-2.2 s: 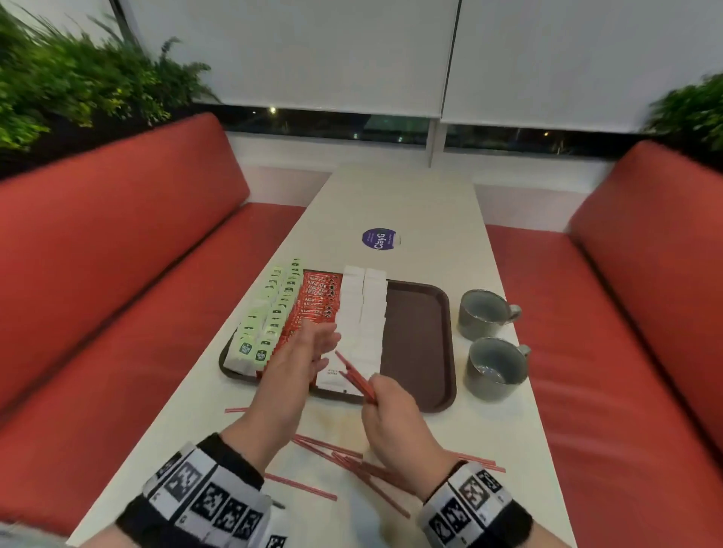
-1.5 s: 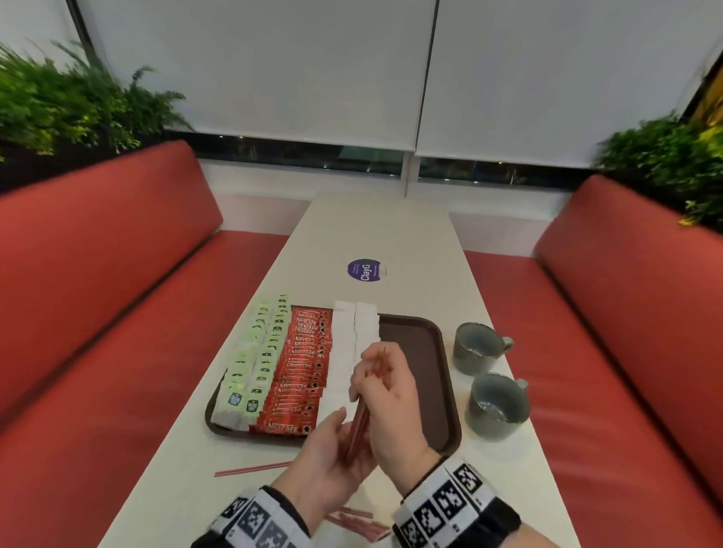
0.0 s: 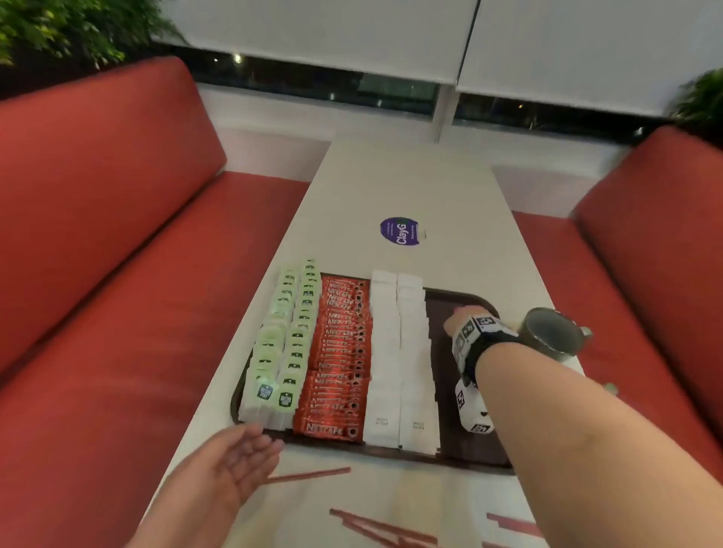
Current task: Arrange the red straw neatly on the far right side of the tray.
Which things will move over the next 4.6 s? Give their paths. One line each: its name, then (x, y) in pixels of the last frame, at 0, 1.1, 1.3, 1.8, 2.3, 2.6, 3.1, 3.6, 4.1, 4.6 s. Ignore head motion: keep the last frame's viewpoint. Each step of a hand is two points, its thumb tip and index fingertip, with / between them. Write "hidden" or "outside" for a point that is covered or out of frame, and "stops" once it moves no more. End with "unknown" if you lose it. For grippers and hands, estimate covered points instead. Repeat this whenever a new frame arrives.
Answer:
bundle of red straws: (386, 530) (410, 532) (377, 515) (366, 523) (377, 514) (385, 506) (419, 525) (443, 524) (422, 401) (412, 412)
left hand: (250, 425)/(265, 434) (335, 499)/(342, 504) (376, 541)/(366, 534) outside/(368, 525) outside (375, 536)/(390, 525) (369, 533)/(386, 531) (402, 525)/(375, 522) (479, 446)/(478, 476) (484, 471)/(464, 477)
right hand: (451, 332)/(456, 322) outside/(442, 519) outside/(403, 529) outside/(387, 532) outside/(409, 527) (415, 545)/(407, 530) outside outside (458, 508)/(472, 524) (496, 476)/(504, 487)

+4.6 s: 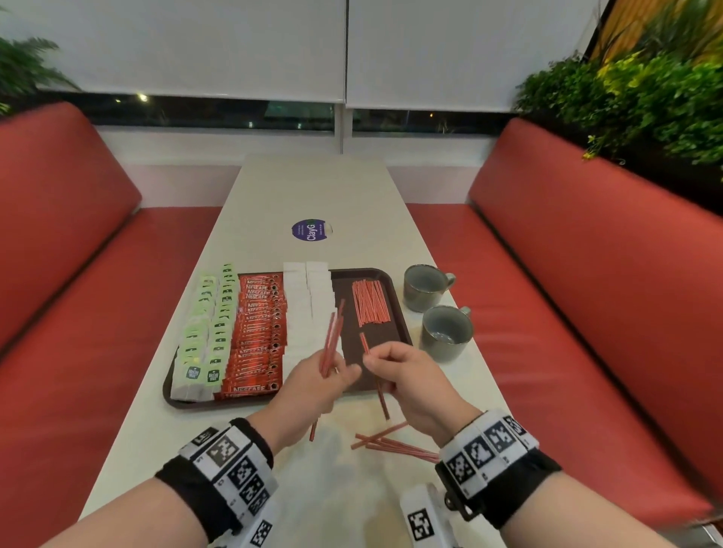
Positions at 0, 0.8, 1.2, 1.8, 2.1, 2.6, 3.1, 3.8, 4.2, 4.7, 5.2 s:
bundle of red straws: (329, 359) (318, 387) (327, 392) (360, 371) (350, 365) (318, 372) (336, 340) (338, 331) (335, 336) (368, 304) (370, 298)
left hand: (357, 363)/(345, 372) (321, 391)/(315, 409) (324, 401)/(322, 422) (386, 395)/(382, 387) (364, 367)/(352, 391) (336, 369)/(333, 388) (349, 338)/(357, 355) (356, 318)/(361, 328) (356, 319)/(377, 326) (344, 322)/(347, 317) (345, 295)/(347, 302)
right hand: (362, 362)/(365, 365) (408, 427)/(401, 428) (404, 428)/(402, 433) (369, 372)/(368, 377) (375, 396)/(378, 391) (409, 423)/(406, 427) (349, 387)/(349, 395) (342, 329)/(320, 328) (342, 353)/(328, 354) (373, 307)/(368, 311) (374, 297)/(377, 298)

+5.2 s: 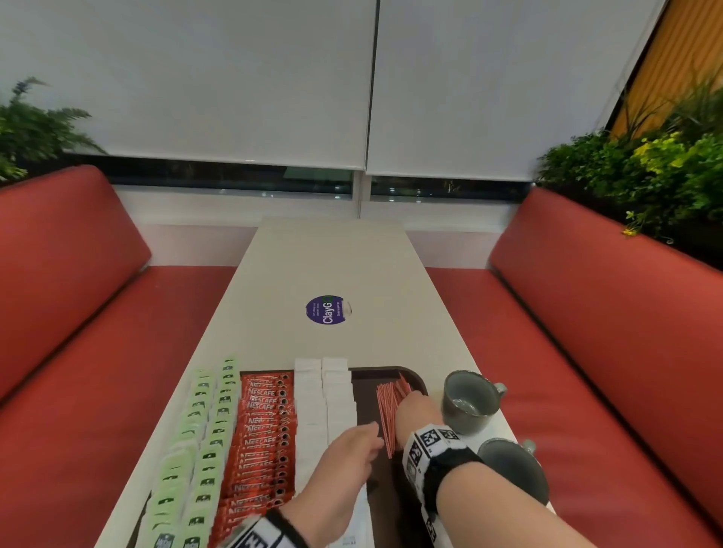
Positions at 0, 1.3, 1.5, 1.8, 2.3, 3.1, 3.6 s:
bundle of red straws: (390, 409) (393, 406) (400, 417) stops
bundle of red straws: (399, 404) (393, 406) (400, 417) stops
gray mug: (515, 469) (515, 469) (515, 469) (515, 469) (498, 463) (498, 451) (498, 451)
left hand: (377, 427)/(377, 429) (379, 360)/(408, 387) (390, 358)/(407, 378) (419, 369)/(430, 383) (448, 369)/(462, 378) (226, 445)/(238, 446) outside
right hand: (407, 410)/(409, 409) (401, 397)/(400, 401) (443, 457)/(411, 455) outside/(547, 540) (527, 487)/(510, 481) (475, 528)/(484, 536) (462, 522)/outside

